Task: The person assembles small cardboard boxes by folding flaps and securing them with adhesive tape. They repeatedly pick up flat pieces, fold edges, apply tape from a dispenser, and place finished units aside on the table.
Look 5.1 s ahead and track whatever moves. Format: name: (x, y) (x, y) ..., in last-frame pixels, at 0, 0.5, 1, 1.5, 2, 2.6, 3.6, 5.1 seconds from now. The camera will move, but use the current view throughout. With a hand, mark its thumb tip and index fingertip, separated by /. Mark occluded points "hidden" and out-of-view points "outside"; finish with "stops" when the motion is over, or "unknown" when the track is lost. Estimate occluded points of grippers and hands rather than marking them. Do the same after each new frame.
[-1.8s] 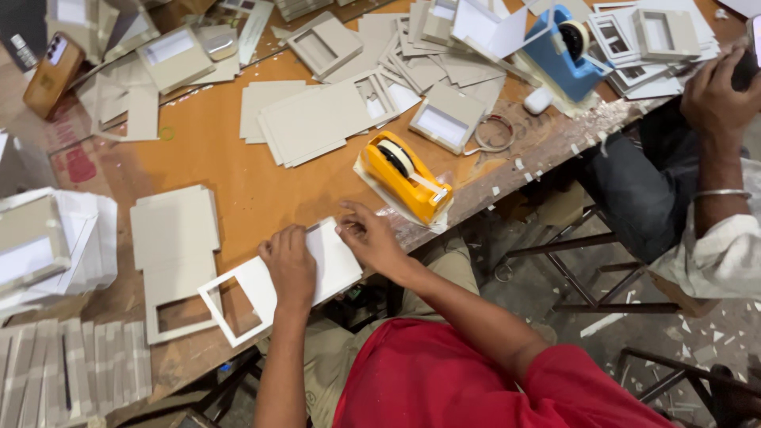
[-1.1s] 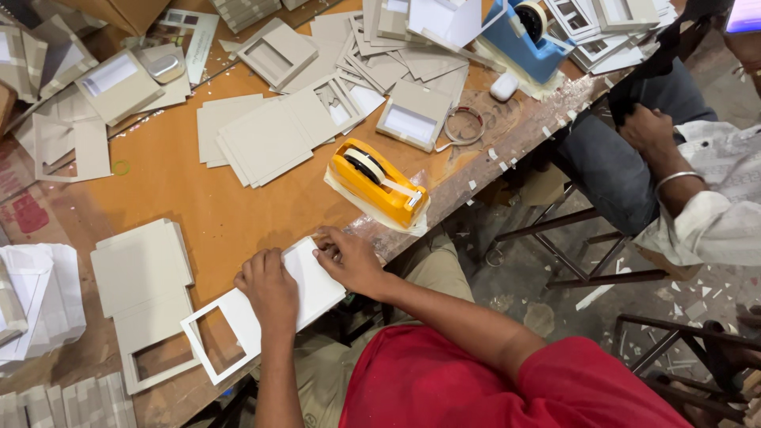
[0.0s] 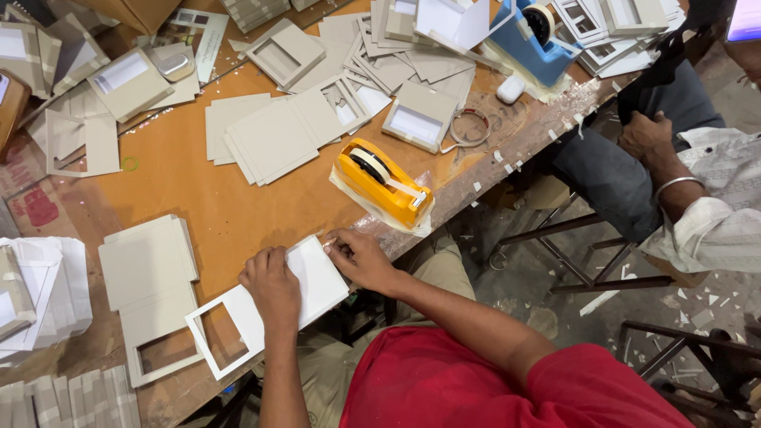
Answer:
right hand: (327, 249)/(328, 237) (328, 249)/(330, 238) (331, 245)/(331, 237) (332, 246)/(331, 239) (330, 245)/(331, 240) (331, 246)/(331, 240) (364, 256)/(360, 218) (362, 260)/(365, 231)

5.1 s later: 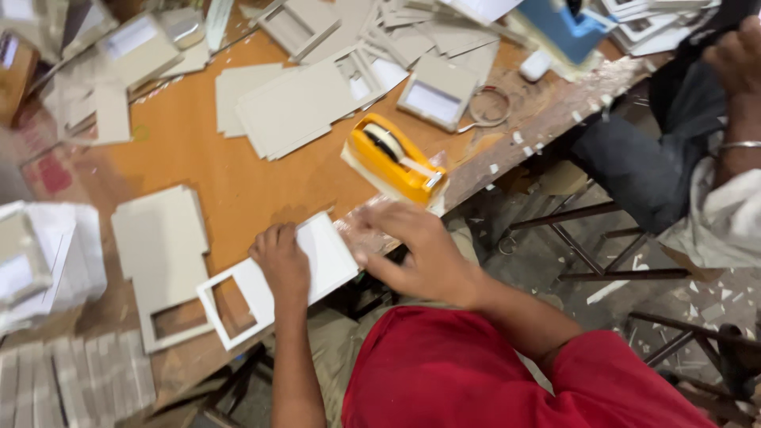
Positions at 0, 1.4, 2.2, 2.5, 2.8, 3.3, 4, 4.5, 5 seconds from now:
left hand: (293, 238)/(295, 226) (305, 216)/(303, 214) (335, 226)/(311, 209) stops
right hand: (369, 238)/(374, 209) (321, 209)/(322, 187) (317, 208)/(320, 206) stops

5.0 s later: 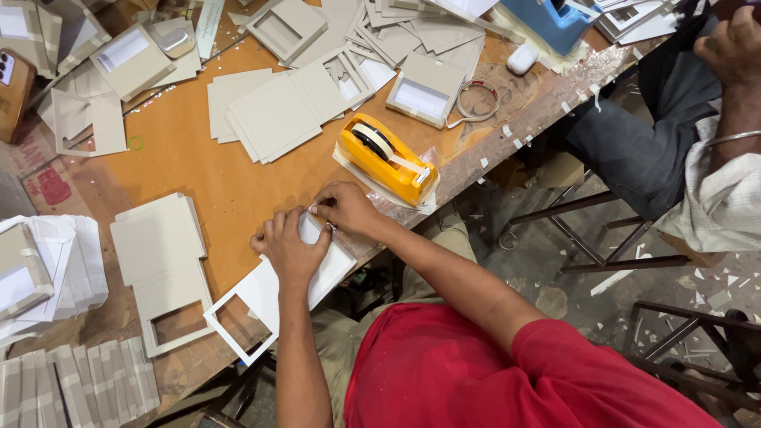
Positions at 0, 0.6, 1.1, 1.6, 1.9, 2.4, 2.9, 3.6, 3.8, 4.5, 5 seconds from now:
right hand: (314, 210)/(317, 206) (315, 210)/(317, 205) (316, 211)/(318, 205) (315, 209)/(318, 204) (316, 208)/(318, 202) (317, 208)/(320, 203) (318, 206)/(320, 201) (337, 231)/(336, 215) (373, 253)/(372, 237) (328, 214)/(326, 203) (329, 213)/(327, 202)

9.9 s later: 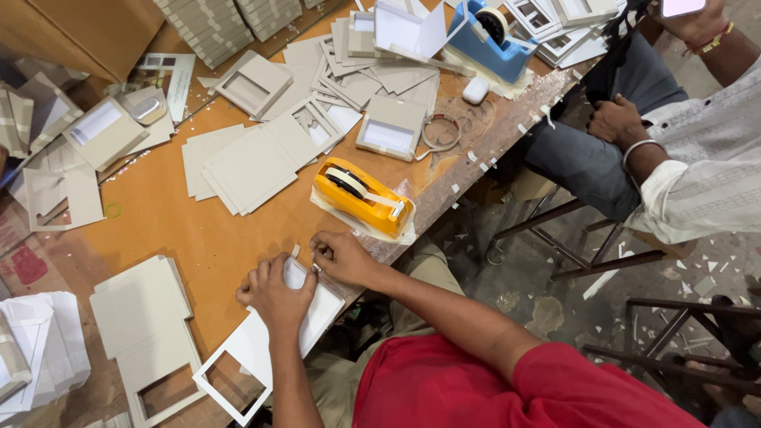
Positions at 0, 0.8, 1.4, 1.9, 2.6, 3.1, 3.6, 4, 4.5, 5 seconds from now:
white cardboard box blank with window cutout: (269, 336) (269, 336) (269, 339) (269, 334) (279, 341) (287, 344) (295, 350) (282, 356) (292, 345) (294, 344)
left hand: (313, 270)/(291, 255) (313, 270)/(291, 256) (312, 268)/(289, 257) (282, 275)/(277, 267) (284, 281)/(288, 266) (288, 281)/(295, 270) (293, 281)/(299, 278) (304, 314)/(291, 305) outside outside
right hand: (315, 254)/(313, 246) (315, 256)/(313, 249) (313, 259)/(311, 250) (308, 282)/(310, 264) (303, 273)/(302, 264) (303, 275)/(303, 266) (305, 275)/(313, 270) (309, 268)/(323, 270) stops

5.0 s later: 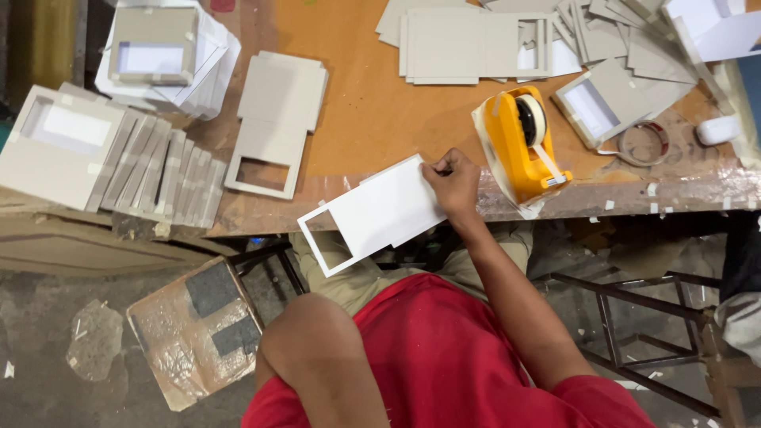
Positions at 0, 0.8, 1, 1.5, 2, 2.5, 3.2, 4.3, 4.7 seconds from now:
white cardboard box blank with window cutout: (375, 214) (367, 230) (372, 227) (399, 239) (420, 202) (415, 210) (407, 214) (405, 211) (403, 210)
left hand: (424, 389)/(414, 385) (389, 182)/(389, 158) (386, 184)/(390, 170) (367, 187)/(357, 147) (362, 180)/(354, 171) (369, 158)/(373, 152) (367, 157)/(370, 151) (373, 148)/(372, 148) (372, 147)/(371, 145)
right hand: (423, 164)/(439, 171) (418, 173)/(433, 176) (415, 173)/(432, 176) (427, 182)/(446, 159) (425, 174)/(433, 159) (415, 169)/(420, 159) (398, 157)/(400, 148) stops

